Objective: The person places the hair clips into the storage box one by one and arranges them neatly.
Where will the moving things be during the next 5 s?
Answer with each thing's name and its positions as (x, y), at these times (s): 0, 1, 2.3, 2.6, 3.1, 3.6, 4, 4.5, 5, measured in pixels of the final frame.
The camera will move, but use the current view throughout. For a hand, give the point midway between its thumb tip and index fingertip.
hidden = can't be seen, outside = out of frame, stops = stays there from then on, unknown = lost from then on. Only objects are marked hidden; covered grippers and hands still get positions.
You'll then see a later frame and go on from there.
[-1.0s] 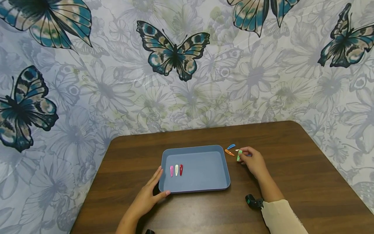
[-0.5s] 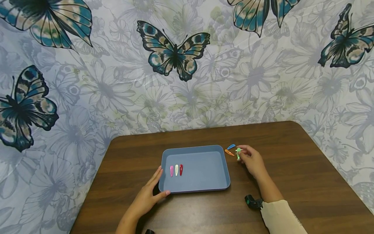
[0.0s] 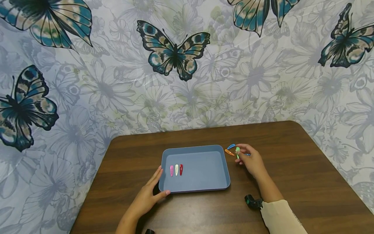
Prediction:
green hair clip: (238, 153) (231, 151) (220, 155) (216, 157) (209, 161) (203, 163) (198, 163) (194, 164) (190, 165)
right hand: (232, 149) (225, 149) (214, 155) (211, 157) (204, 161) (197, 163) (193, 163) (188, 164) (185, 165)

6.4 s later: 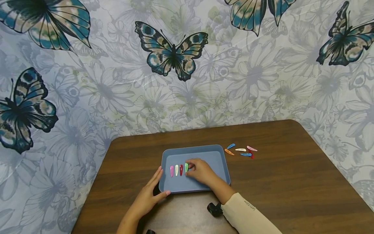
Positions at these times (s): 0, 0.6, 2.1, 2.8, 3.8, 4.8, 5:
right hand: (180, 168) (180, 170) (180, 170) (180, 166) (183, 155) (196, 145) (200, 144)

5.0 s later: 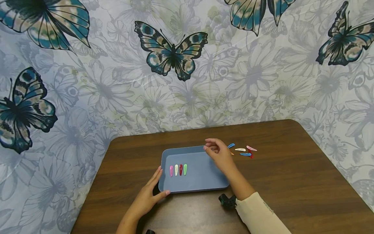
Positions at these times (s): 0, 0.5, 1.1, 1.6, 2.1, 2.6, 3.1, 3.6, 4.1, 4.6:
right hand: (199, 144) (208, 142) (218, 142) (222, 145) (222, 147) (222, 149) (222, 151) stops

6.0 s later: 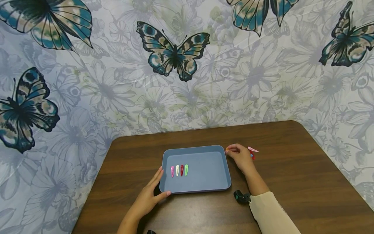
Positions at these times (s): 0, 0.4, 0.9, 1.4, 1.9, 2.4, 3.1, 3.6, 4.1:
orange hair clip: (227, 151) (227, 149) (225, 148) (223, 149) (221, 150) (221, 150) (218, 148) (215, 149) (212, 152)
right hand: (222, 149) (221, 147) (219, 147) (217, 147) (216, 148) (215, 149) (212, 147) (209, 148) (206, 150)

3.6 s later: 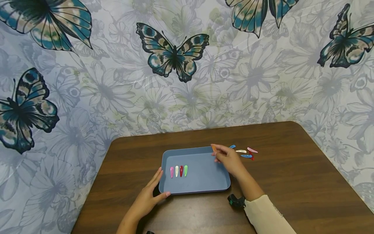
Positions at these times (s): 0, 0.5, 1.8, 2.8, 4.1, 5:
orange hair clip: (214, 150) (211, 152) (204, 156) (198, 162) (192, 168) (190, 170)
right hand: (208, 149) (206, 150) (199, 155) (192, 163) (186, 169) (185, 170)

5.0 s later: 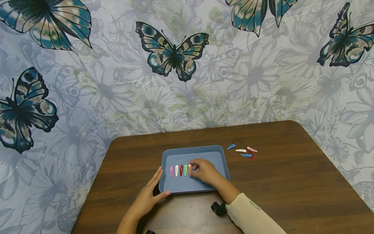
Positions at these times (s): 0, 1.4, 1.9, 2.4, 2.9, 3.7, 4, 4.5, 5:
right hand: (185, 170) (184, 170) (184, 168) (185, 166) (185, 164) (189, 159) (190, 158) (196, 154) (203, 151)

